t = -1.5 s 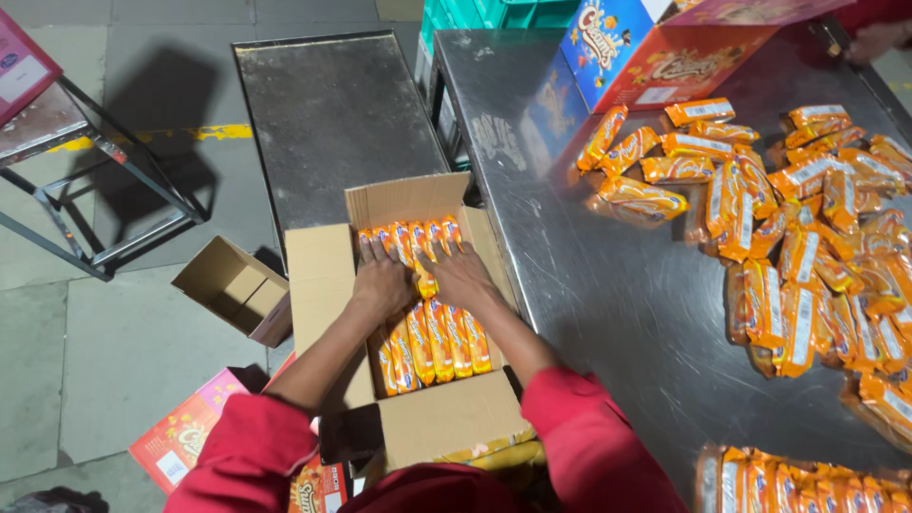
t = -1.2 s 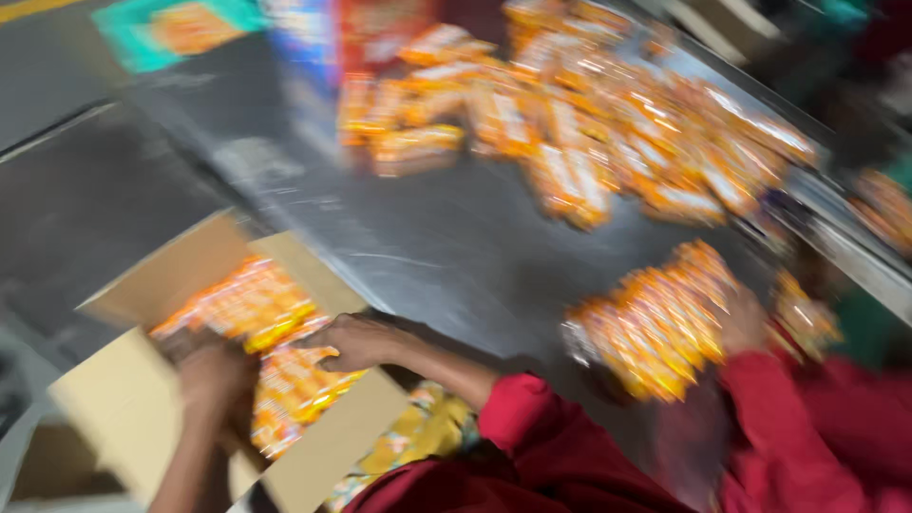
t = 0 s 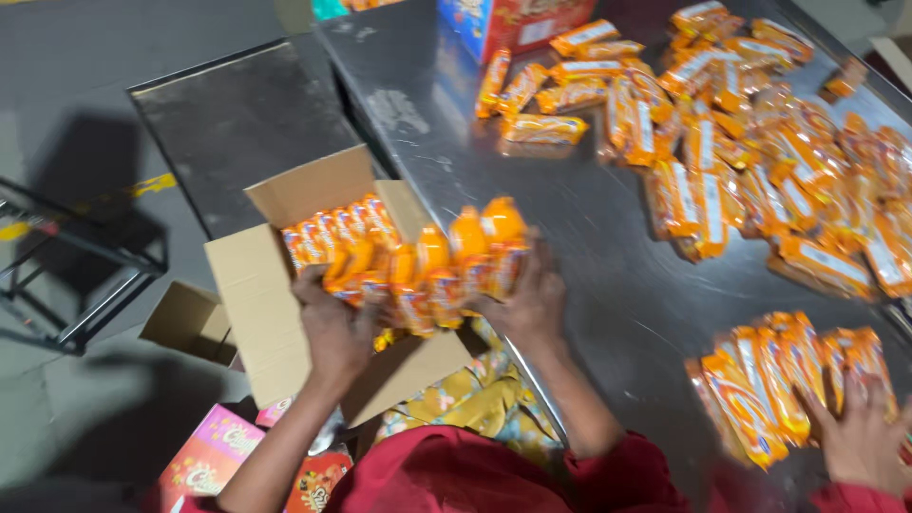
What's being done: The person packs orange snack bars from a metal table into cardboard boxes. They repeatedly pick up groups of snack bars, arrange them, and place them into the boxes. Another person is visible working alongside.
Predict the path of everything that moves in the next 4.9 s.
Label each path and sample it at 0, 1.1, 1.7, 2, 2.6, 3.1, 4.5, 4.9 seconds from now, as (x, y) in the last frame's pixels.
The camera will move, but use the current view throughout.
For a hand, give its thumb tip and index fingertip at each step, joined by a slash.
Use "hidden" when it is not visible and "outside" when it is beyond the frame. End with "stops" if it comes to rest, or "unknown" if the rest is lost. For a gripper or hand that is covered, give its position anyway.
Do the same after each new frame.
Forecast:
printed cardboard box: (342, 285) (342, 285) (342, 285) (342, 285) (342, 285) (342, 285) (308, 123) (277, 116)
bunch of orange snack bars: (425, 274) (278, 136) stops
bunch of orange snack bars: (755, 385) (755, 385) (669, 337) (611, 308) (574, 290) (372, 199) (277, 79) (277, 79)
left hand: (383, 290)/(332, 268) (354, 277)/(320, 264) (485, 277)/(471, 247) (585, 273)/(563, 256) (561, 311)/(527, 250) (352, 230)/(282, 207) outside outside
right hand: (469, 300)/(529, 240) (461, 285)/(476, 245) (722, 332)/(750, 343) (662, 318)/(679, 298) (589, 316)/(639, 290) (411, 216)/(455, 162) (297, 231)/(285, 186) (382, 331)/(381, 283)

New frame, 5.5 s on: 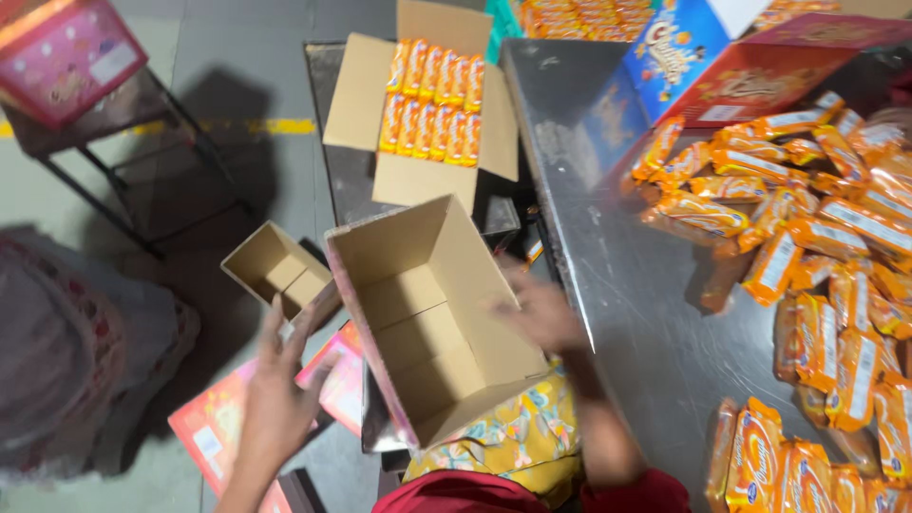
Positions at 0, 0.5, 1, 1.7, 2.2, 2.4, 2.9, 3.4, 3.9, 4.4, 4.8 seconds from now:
orange and pink cardboard box: (428, 321) (409, 302) (470, 292) (457, 296) stops
bunch of orange snack bars: (791, 467) (791, 467) (791, 467) (770, 498) (716, 460) (712, 472) (721, 469) (634, 361) (491, 331) (464, 293) (454, 301)
left hand: (336, 367)/(315, 324) (320, 321)/(315, 302) (431, 312)/(395, 278) (530, 399)/(529, 335) (695, 476)/(712, 417) (716, 499)/(741, 449) (706, 449)/(690, 380) (576, 380)/(525, 310) (439, 314)/(416, 282) (432, 317)/(430, 298) (477, 269)/(456, 235)
right hand: (500, 308)/(508, 254) (502, 312)/(506, 300) (495, 387)/(488, 366) (746, 465)/(766, 462) outside outside outside (626, 379)/(702, 361) (516, 322)/(539, 287) (523, 327)/(538, 288) (458, 417)/(468, 374)

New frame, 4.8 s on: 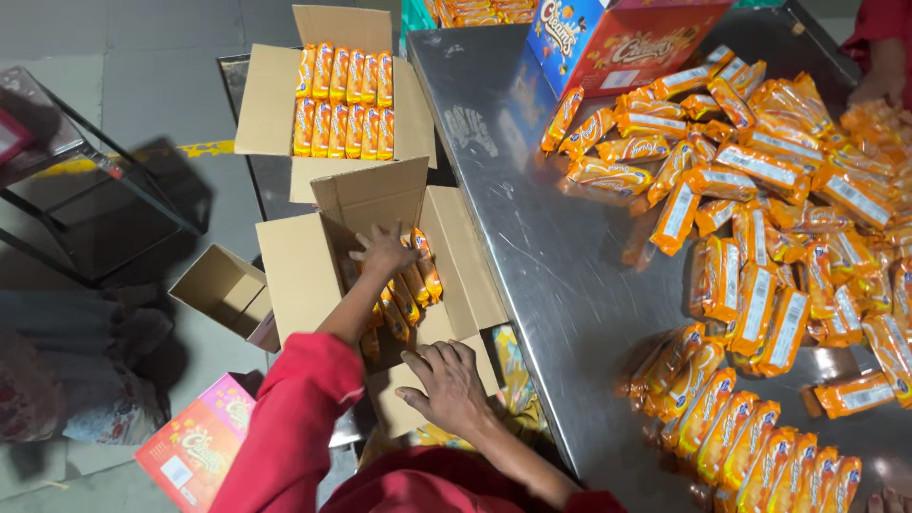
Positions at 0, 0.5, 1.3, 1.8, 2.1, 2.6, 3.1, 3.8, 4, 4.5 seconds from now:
bunch of orange snack bars: (399, 292) (406, 305) (416, 302) (411, 305) (411, 335) (413, 318) (400, 299) (403, 301) (403, 298) (409, 314)
orange snack bar: hidden hidden hidden hidden hidden (404, 239) (359, 275) hidden hidden hidden
left hand: (422, 260)/(398, 231) (415, 282)/(408, 256) (431, 268)/(426, 253) (415, 292)/(409, 272) (416, 281)/(401, 257) (430, 307)/(385, 293) (460, 338)/(435, 291) (462, 335)/(442, 308) (462, 336)/(444, 313) (456, 323)/(440, 302)
right hand: (399, 397)/(407, 356) (396, 386)/(404, 349) (395, 381)/(408, 349) (406, 342)/(424, 321) (403, 309)/(416, 253) (403, 248)/(428, 216) (353, 271)/(365, 248) (373, 314)/(372, 305) (371, 298)/(374, 298) (522, 315)/(538, 302)

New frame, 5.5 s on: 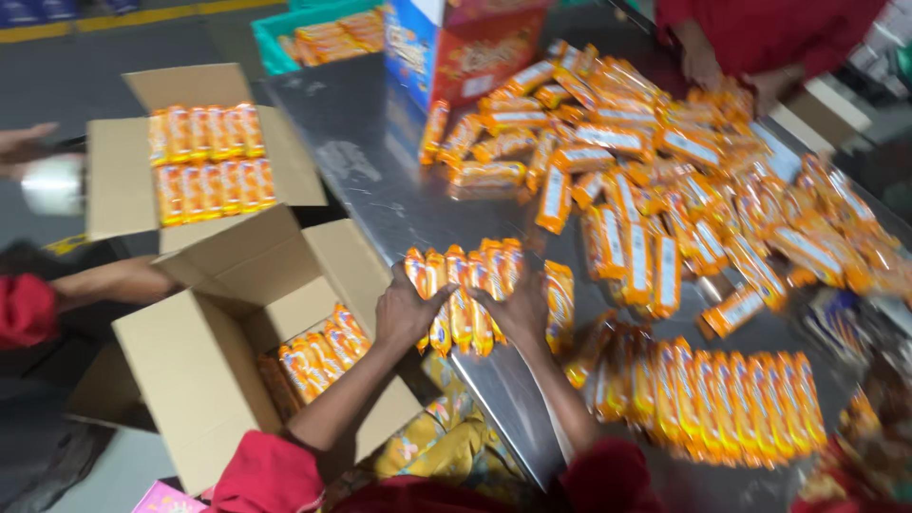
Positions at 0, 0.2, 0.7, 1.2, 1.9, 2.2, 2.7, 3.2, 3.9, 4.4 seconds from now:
bunch of orange snack bars: (463, 296) (387, 257) (243, 282) (263, 295) (280, 298) (275, 296) (280, 316) (300, 319) (289, 303) (289, 303)
bunch of orange snack bars: (641, 378) (641, 378) (641, 378) (641, 378) (641, 378) (641, 378) (641, 378) (610, 375) (555, 342) (506, 285)
left hand: (453, 285)/(403, 263) (374, 284)/(303, 251) (235, 306)/(169, 294) (256, 323)/(239, 283) (282, 302)/(269, 298) (276, 298)/(263, 299) (275, 313)/(264, 305) (314, 286)/(302, 275) (544, 352)/(519, 306) (465, 322)/(422, 279)
right hand: (469, 290)/(528, 249) (409, 285)/(471, 223) (298, 279)/(327, 226) (302, 295)/(278, 266) (322, 308)/(308, 294) (305, 295)/(301, 287) (276, 301)/(284, 294) (568, 337)/(607, 311) (570, 352)/(626, 325) (497, 319)/(574, 274)

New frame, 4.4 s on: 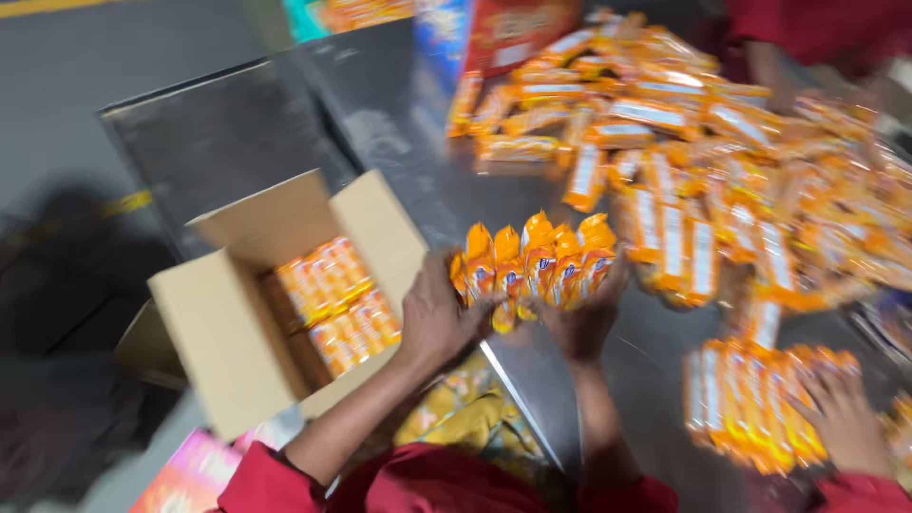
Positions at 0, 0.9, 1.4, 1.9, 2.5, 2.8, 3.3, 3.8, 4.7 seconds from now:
bunch of orange snack bars: (532, 266) (338, 347) (339, 333) stops
bunch of orange snack bars: (741, 402) (741, 402) (741, 402) (678, 385) (552, 321) (311, 241) (284, 252) (288, 246) (325, 269)
bunch of orange snack bars: hidden hidden hidden hidden hidden hidden hidden (705, 361) (606, 284)
left hand: (490, 302)/(447, 255) (328, 315)/(295, 293) (327, 297)/(295, 279) (560, 409)/(554, 359) (511, 354)/(463, 302) (298, 272)/(227, 261) (296, 293)/(266, 245) (321, 304)/(302, 285) (484, 279)/(476, 248)
right hand: (521, 300)/(605, 257) (311, 299)/(306, 278) (496, 310)/(502, 279) (696, 361)/(748, 357) (543, 349)/(593, 312) (383, 247)/(408, 203) (337, 268)/(310, 228) (318, 288)/(313, 256) (574, 285)/(615, 262)

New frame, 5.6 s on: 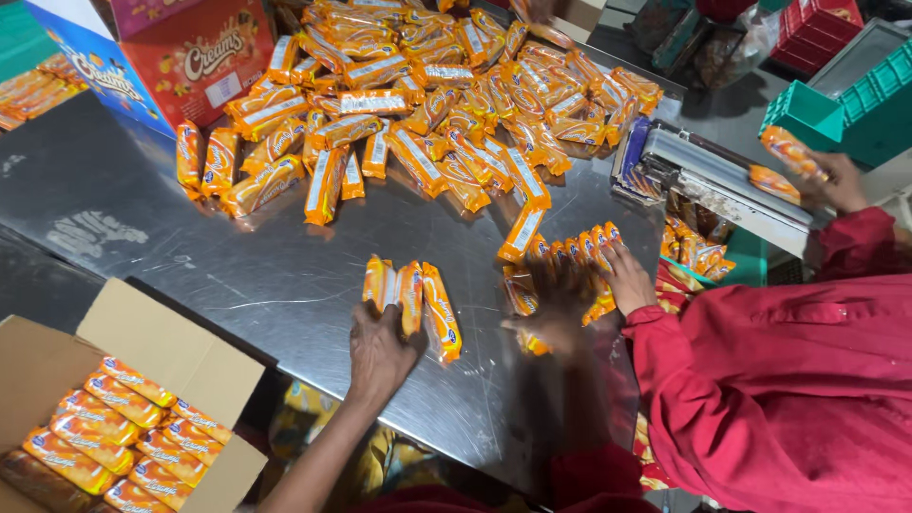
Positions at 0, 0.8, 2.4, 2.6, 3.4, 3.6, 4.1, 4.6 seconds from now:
bunch of orange snack bars: (410, 304) (415, 312) (144, 486) (143, 475) stops
bunch of orange snack bars: (567, 271) (567, 271) (567, 271) (538, 300) (456, 315) (447, 316) (101, 359) outside
left hand: (417, 334)/(398, 307) (381, 305)/(343, 298) (185, 505)/(180, 467) (306, 462)/(301, 422) (425, 352)/(400, 318) (419, 328)/(373, 297) (204, 379)/(81, 391) outside
right hand: (499, 318)/(530, 261) (434, 304)/(468, 268) (379, 289)/(390, 254) (540, 268)/(563, 256) (520, 278)/(532, 257) (487, 306)/(503, 281) (283, 322)/(300, 264) (72, 395)/(39, 358)

